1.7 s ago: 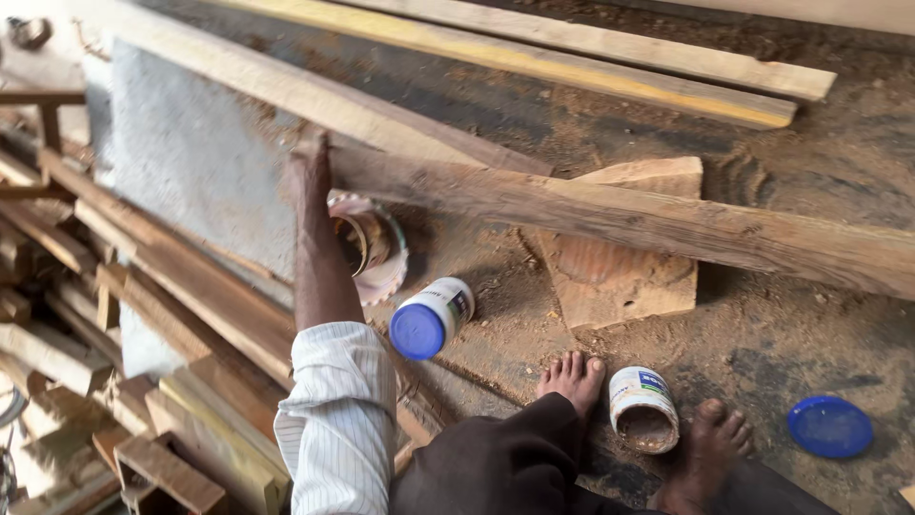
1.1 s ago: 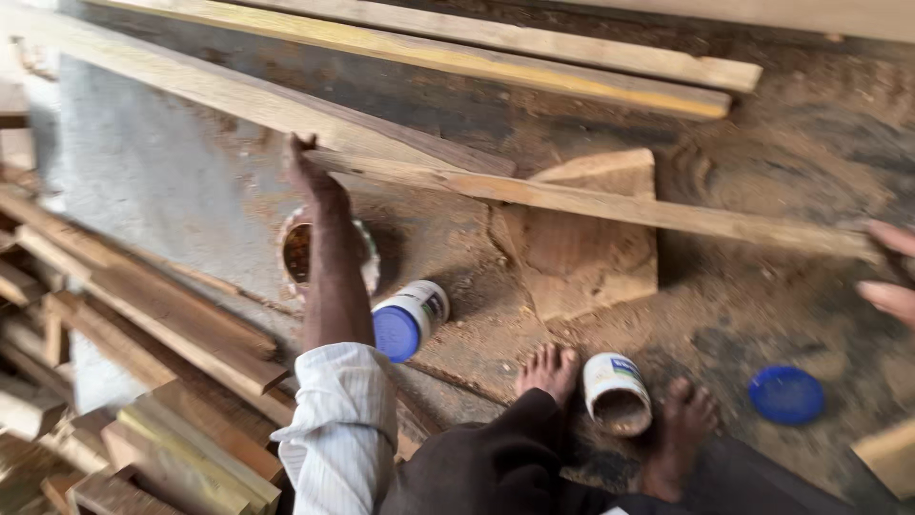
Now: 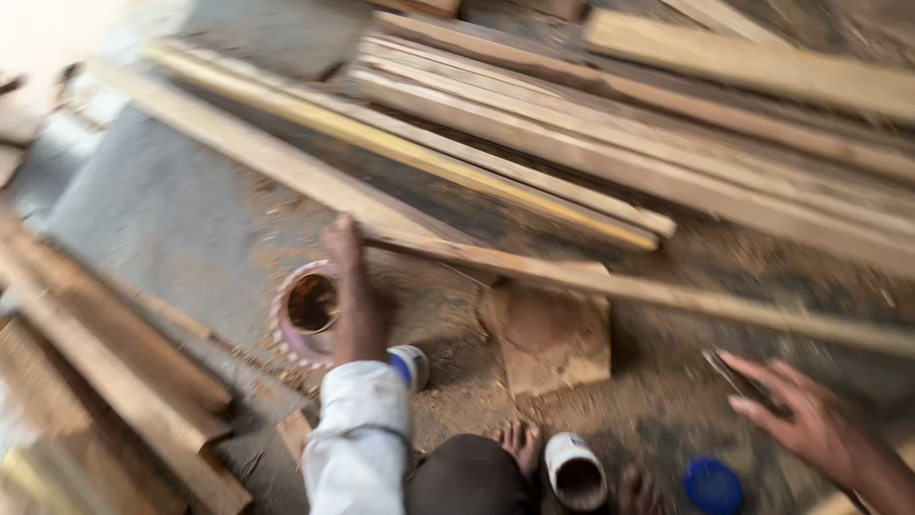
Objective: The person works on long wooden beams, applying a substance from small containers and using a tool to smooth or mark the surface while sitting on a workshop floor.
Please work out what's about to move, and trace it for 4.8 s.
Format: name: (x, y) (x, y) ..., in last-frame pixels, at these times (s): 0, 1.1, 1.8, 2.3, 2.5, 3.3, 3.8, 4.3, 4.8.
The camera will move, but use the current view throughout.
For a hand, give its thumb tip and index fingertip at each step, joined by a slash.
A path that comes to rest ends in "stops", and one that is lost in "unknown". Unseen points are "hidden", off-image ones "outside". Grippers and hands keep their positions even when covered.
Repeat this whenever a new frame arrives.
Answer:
long wooden plank with dark knot: (658, 293) (637, 237) (619, 246) (642, 234) (646, 240) (647, 244) (625, 245) (632, 247) (633, 237)
flat metal putty scraper: (743, 381) (759, 358) (760, 353) (762, 352) (728, 333) (645, 302) (651, 285) (591, 310) (602, 276)
left hand: (345, 217)/(331, 226) (312, 205)/(309, 207) (312, 211)/(319, 208) (312, 219)/(314, 220) (310, 222)/(311, 223) (317, 221)/(314, 219) (319, 225)/(316, 219) (325, 225)/(326, 228) (321, 220)/(313, 227)
right hand: (729, 397)/(720, 348) (757, 377)/(751, 337) (755, 375)/(750, 340) (754, 373)/(755, 334) (716, 353)/(725, 311) (644, 323)/(650, 284) (662, 314)/(655, 273) (580, 322)/(598, 286) (595, 291)/(608, 279)

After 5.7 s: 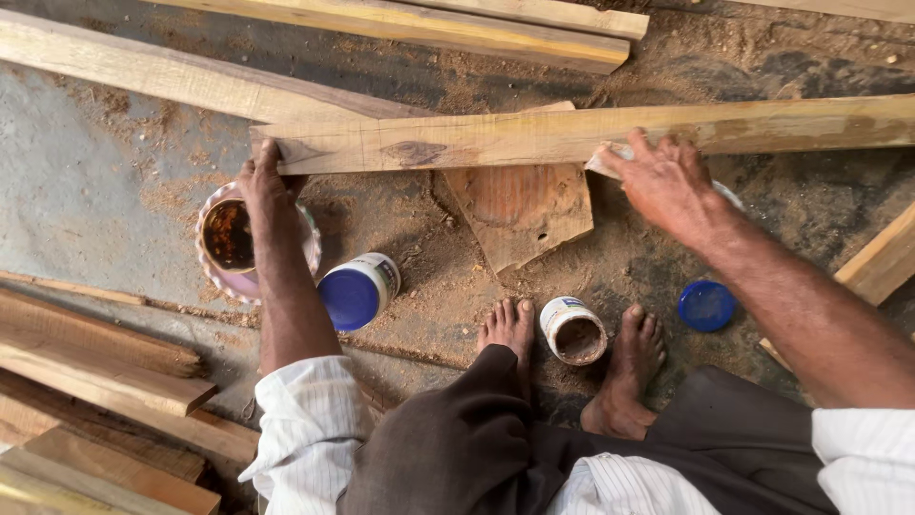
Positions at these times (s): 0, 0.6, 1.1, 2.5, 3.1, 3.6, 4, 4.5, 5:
long wooden plank with dark knot: (622, 133) (615, 139) (645, 130) (634, 129) (638, 126) (654, 135) (641, 127) stops
flat metal putty scraper: (606, 162) (605, 159) (666, 164) (723, 160) (811, 159) (789, 229) (697, 147) (555, 183) (731, 155)
left hand: (270, 145)/(265, 154) (276, 144)/(275, 150) (363, 172)/(307, 113) (310, 149)/(321, 105) (315, 147)/(320, 100) (316, 163)/(303, 111) (320, 168)/(307, 107) stops
right hand: (639, 175)/(604, 144) (634, 171)/(621, 155) (668, 172)/(670, 153) (767, 177)/(716, 153) (820, 174)/(815, 167) (800, 226)/(778, 220) (686, 137)/(699, 152) (552, 180)/(567, 203) (721, 184)/(731, 156)

